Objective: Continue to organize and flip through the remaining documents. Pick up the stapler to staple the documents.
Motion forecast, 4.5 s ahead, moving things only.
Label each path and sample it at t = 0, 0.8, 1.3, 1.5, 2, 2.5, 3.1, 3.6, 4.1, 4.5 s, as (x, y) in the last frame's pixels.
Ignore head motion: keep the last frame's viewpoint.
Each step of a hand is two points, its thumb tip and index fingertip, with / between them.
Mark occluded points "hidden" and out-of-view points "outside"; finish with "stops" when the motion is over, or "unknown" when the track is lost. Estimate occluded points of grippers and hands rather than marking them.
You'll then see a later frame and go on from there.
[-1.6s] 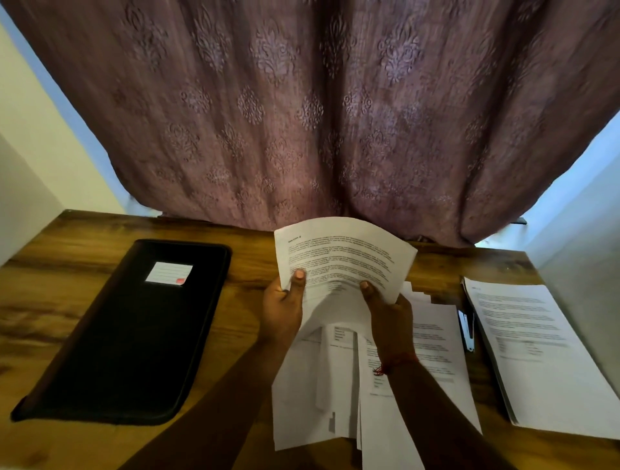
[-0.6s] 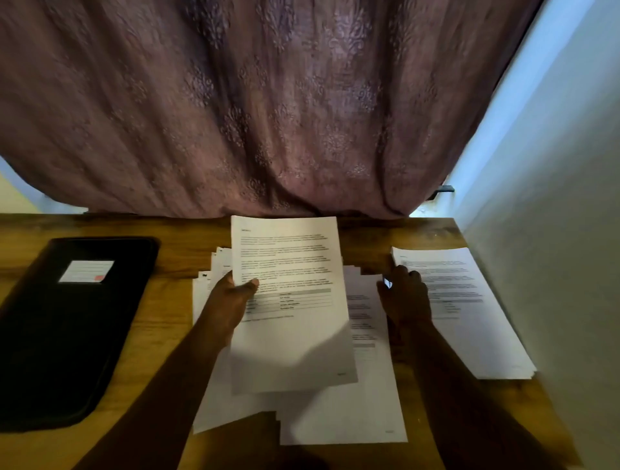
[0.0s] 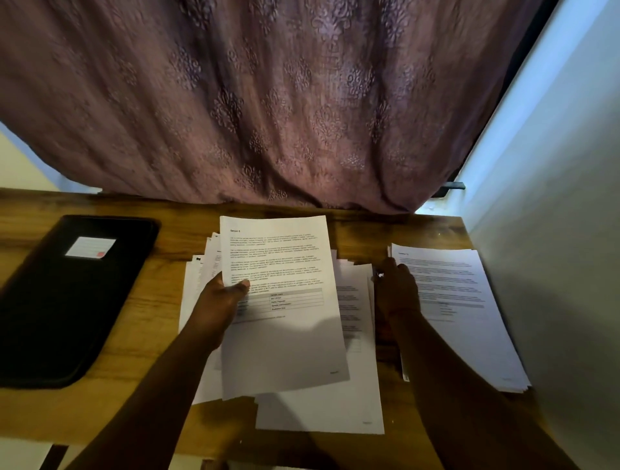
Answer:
metal stapler: (340, 260) (281, 225) (220, 186) (213, 183) (222, 184) hidden hidden (294, 266) hidden hidden
printed paper document set: (281, 304) (252, 287) (241, 297) (241, 297) (254, 304) (258, 305) (251, 310) (214, 297) (229, 284) (339, 293)
left hand: (247, 277)/(243, 264) (225, 256)/(232, 242) (218, 255)/(225, 246) (219, 253)/(224, 242) (232, 259)/(241, 245) (236, 258)/(245, 245) (233, 264)/(243, 250) (184, 264)/(188, 251) (199, 258)/(198, 245) (311, 268)/(316, 255)
right hand: (374, 274)/(383, 269) (293, 201)/(283, 212) (231, 207)/(236, 192) (225, 205)/(227, 193) (240, 208)/(240, 195) (251, 213)/(248, 200) (248, 217)/(245, 209) (285, 269)/(288, 268) (283, 253)/(268, 260) (384, 279)/(386, 270)

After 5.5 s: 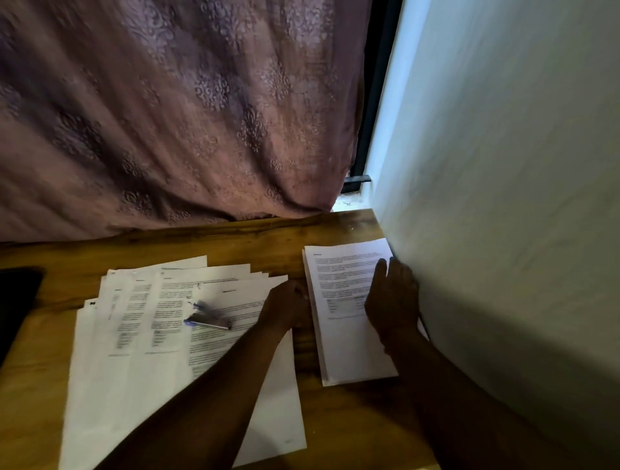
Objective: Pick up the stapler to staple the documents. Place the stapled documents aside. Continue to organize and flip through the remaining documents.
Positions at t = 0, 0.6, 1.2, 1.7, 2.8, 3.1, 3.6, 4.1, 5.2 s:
metal stapler: (207, 319) (207, 319) (232, 304) (287, 293) (297, 304) stops
printed paper document set: (356, 308) (373, 302) stops
bunch of loose printed sheets: (189, 354) (189, 354) (189, 354) (189, 354) (173, 374) (172, 368) (163, 373) (152, 369) (147, 371)
left hand: (308, 295)/(309, 293) (165, 312)/(167, 313) (169, 358)/(177, 346) (186, 363)/(174, 336) (159, 344)/(175, 335) (168, 360)/(175, 341) (163, 362)/(175, 351) (123, 359)/(127, 342) (147, 353)/(142, 336)
right hand: (380, 291)/(385, 272) (217, 313)/(225, 296) (228, 305)/(237, 295) (282, 301)/(292, 286) (153, 346)/(190, 334) (187, 342)/(192, 324) (175, 331)/(178, 328) (183, 337)/(179, 326) (133, 342)/(157, 324)

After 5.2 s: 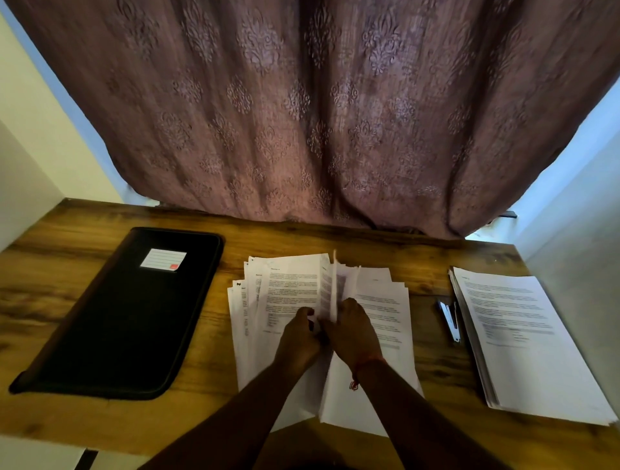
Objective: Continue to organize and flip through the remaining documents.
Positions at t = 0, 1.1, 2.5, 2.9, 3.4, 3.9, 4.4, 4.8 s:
bunch of loose printed sheets: (331, 344) (318, 300) (341, 341) (336, 343) (337, 335) (331, 336) (334, 340) (313, 339)
left hand: (327, 329)/(319, 313) (284, 254)/(285, 243) (249, 319)/(255, 318) (259, 316)/(257, 314) (257, 301)/(258, 310) (264, 293)/(263, 303) (257, 310)/(260, 308) (270, 280)/(263, 285)
right hand: (320, 316)/(334, 306) (364, 274)/(366, 267) (261, 317)/(277, 311) (250, 319)/(264, 321) (276, 314)/(283, 321) (273, 313)/(278, 331) (279, 309)/(281, 322) (276, 307)/(276, 318)

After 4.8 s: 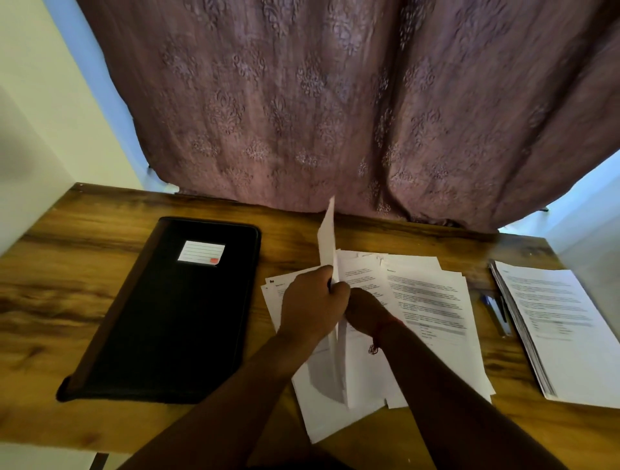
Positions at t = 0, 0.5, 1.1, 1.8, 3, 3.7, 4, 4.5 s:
bunch of loose printed sheets: (363, 334) (397, 284) (391, 332) (376, 329) (382, 321) (402, 260) (389, 297) (392, 330)
left hand: (343, 279)/(335, 284) (380, 263)/(387, 243) (356, 309)/(355, 303) (321, 318)/(325, 315) (304, 290)/(299, 291) (385, 186)/(383, 197) (325, 245)/(325, 248) (333, 294)/(342, 295)
right hand: (333, 304)/(333, 315) (443, 248)/(435, 246) (381, 306)/(370, 287) (355, 327)/(350, 305) (360, 325)/(357, 297) (395, 287)/(388, 284) (461, 274)/(459, 260) (351, 330)/(346, 310)

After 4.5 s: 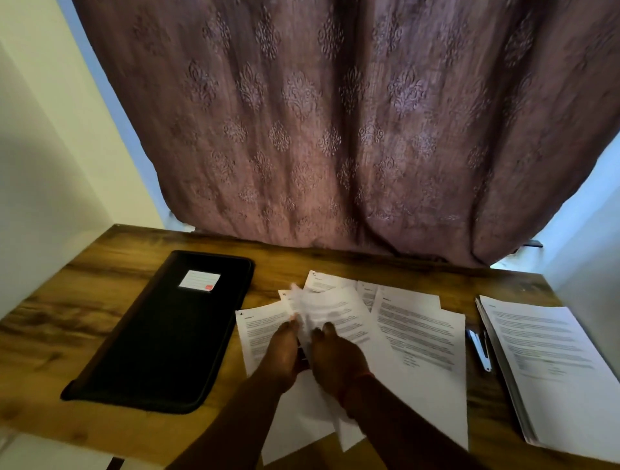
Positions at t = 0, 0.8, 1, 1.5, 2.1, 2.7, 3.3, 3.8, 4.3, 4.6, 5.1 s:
bunch of loose printed sheets: (354, 354) (362, 360) (376, 359) (384, 351) (394, 357) (390, 357) (401, 358) (398, 357) (402, 359) (395, 354) (380, 331)
left hand: (299, 317)/(308, 319) (330, 323)/(330, 309) (349, 322)/(350, 306) (357, 323)/(355, 315) (367, 349)/(359, 347) (354, 349)/(352, 358) (393, 368)/(377, 332) (381, 359)/(361, 338) (395, 358)/(369, 339) (369, 332)/(372, 332) (347, 280)/(354, 271)
right hand: (314, 352)/(313, 333) (394, 329)/(397, 314) (409, 343)/(404, 315) (345, 356)/(354, 338) (404, 334)/(402, 331) (403, 340)/(400, 332) (409, 346)/(406, 339) (404, 344)/(404, 341) (400, 343)/(406, 341) (407, 344)/(406, 335) (407, 345)/(400, 337)

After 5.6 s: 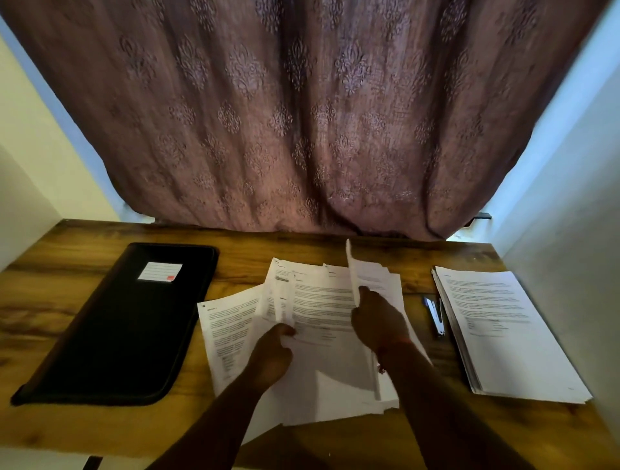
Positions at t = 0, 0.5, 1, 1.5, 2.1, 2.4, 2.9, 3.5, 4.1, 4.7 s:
bunch of loose printed sheets: (334, 339) (336, 347) (330, 346) (343, 271) (353, 286) (358, 307) (369, 335) (371, 336) (360, 338) (346, 341)
left hand: (285, 352)/(296, 332) (290, 335)/(301, 336) (301, 325)/(300, 303) (304, 281)/(300, 261) (316, 269)/(316, 263) (341, 294)/(342, 284) (341, 335)/(335, 322) (331, 347)/(332, 343) (329, 327)/(322, 299) (257, 327)/(254, 319)
right hand: (354, 307)/(351, 297) (300, 338)/(301, 333) (328, 321)/(328, 310) (377, 268)/(379, 257) (379, 265)/(387, 255) (349, 275)/(358, 277) (360, 316)/(357, 312) (371, 311)/(371, 306) (373, 312)/(367, 310) (352, 313)/(348, 310)

